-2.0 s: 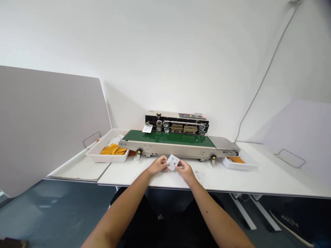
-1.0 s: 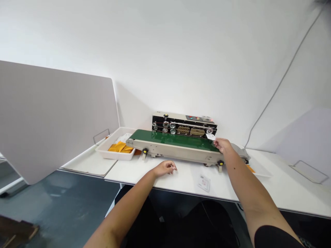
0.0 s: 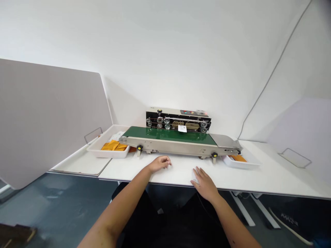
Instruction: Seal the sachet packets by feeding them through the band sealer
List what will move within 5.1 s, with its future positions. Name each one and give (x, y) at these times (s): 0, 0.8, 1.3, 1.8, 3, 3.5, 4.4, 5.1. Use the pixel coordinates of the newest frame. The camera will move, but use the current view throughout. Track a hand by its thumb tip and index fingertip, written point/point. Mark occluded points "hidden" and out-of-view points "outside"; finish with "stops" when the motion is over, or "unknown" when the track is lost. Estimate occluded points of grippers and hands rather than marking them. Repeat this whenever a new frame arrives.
white sachet: (196, 176) (174, 159) (169, 167) (169, 162) (169, 161) (170, 161) (176, 159) (192, 155)
left hand: (171, 162)/(170, 164) (171, 159)/(169, 156) (167, 162)/(166, 157) (121, 129)/(120, 130) unknown
right hand: (192, 182)/(192, 170) (177, 161)/(179, 155) (173, 166)/(174, 160) (172, 162)/(172, 158) (172, 162)/(172, 160) (172, 161)/(172, 159) (178, 161)/(178, 160) (196, 152)/(193, 148)

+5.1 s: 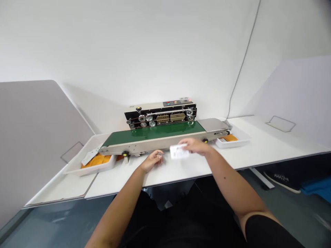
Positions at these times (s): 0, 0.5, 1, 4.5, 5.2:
white sachet: (179, 152) (194, 117) (183, 119) hidden hidden
left hand: (162, 156)/(163, 154) (160, 155)/(162, 155) (161, 157)/(163, 157) (166, 158)/(165, 160) (167, 158)/(166, 161)
right hand: (183, 147)/(180, 144) (196, 119)/(196, 117) (220, 119)/(219, 117) unknown

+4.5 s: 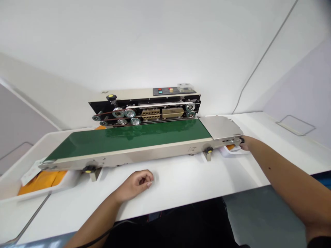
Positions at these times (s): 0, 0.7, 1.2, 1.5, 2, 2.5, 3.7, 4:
stack of sachets: hidden hidden (246, 132) (269, 126) (194, 195) (157, 223) outside outside
white sachet: hidden hidden hidden (273, 116) (185, 159) (160, 174) (150, 185) (150, 185)
orange sachet: hidden hidden hidden (261, 125) (185, 180) (157, 187) (152, 188) (152, 188)
left hand: (153, 182)/(151, 183) (154, 184)/(152, 185) (154, 184)/(152, 186) (154, 186)/(152, 187) (152, 196)/(153, 175) (157, 196)/(160, 177) (146, 196)/(153, 189) (145, 193)/(149, 189)

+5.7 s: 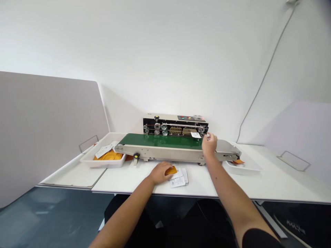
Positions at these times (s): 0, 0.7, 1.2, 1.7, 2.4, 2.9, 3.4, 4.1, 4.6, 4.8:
orange sachet: (171, 171) (174, 166) (181, 171) (181, 171) (206, 132) (208, 134) (195, 134) (185, 133) stops
left hand: (172, 175)/(174, 169) (169, 169)/(170, 164) (170, 167)/(170, 165) (170, 166)/(169, 164) (170, 168)/(167, 168) (169, 168)/(168, 169) (169, 168)/(168, 170) (171, 174)/(174, 166) (169, 171)/(170, 168) (166, 165)/(168, 166)
right hand: (203, 138)/(203, 136) (175, 171)/(172, 163) (181, 166)/(178, 163) (181, 167)/(180, 164) (207, 137)/(208, 136) (210, 136)/(210, 135) (200, 134)/(202, 134) (172, 177)/(167, 169) (174, 174)/(171, 169) (175, 174)/(171, 167)

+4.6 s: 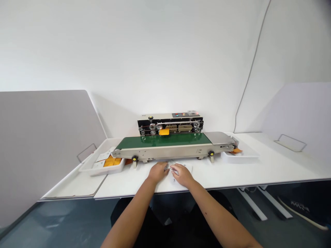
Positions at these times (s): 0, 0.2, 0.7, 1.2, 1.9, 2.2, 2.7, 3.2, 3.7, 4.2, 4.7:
white sachet: hidden hidden (167, 171) (203, 126) (180, 132) stops
white sachet: hidden hidden hidden (176, 168) (176, 168) (172, 172) (173, 170) (173, 168) (172, 170) (170, 164) (177, 149)
left hand: (168, 170)/(169, 166) (165, 165)/(166, 165) (166, 165)/(163, 165) (162, 160)/(161, 161) (171, 173)/(171, 164) (172, 177)/(176, 170) (172, 171)/(174, 169) (171, 171)/(172, 162) (170, 169)/(170, 164) (170, 171)/(170, 164) (169, 168)/(167, 166)
right hand: (174, 172)/(169, 168) (174, 171)/(170, 165) (171, 170)/(170, 168) (206, 130)/(205, 129) (195, 134)/(195, 131) (172, 176)/(170, 165) (178, 172)/(172, 165) (178, 170)/(174, 165) (178, 169)/(176, 167) (175, 167)/(174, 167) unknown

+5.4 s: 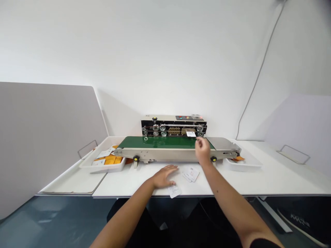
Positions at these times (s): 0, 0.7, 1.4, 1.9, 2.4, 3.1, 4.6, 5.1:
white sachet: (174, 189) (175, 179) (175, 173) (175, 177) (174, 173) (172, 165) (193, 134) (182, 134)
left hand: (175, 184)/(178, 170) (176, 187)/(179, 176) (170, 171)/(170, 166) (172, 173)/(170, 169) (171, 170)/(170, 165) (170, 167)/(167, 165) (172, 171)/(170, 172) (172, 171)/(170, 172)
right hand: (196, 143)/(196, 140) (177, 172)/(175, 170) (176, 171)/(174, 172) (177, 171)/(175, 172) (179, 170)/(178, 170) unknown

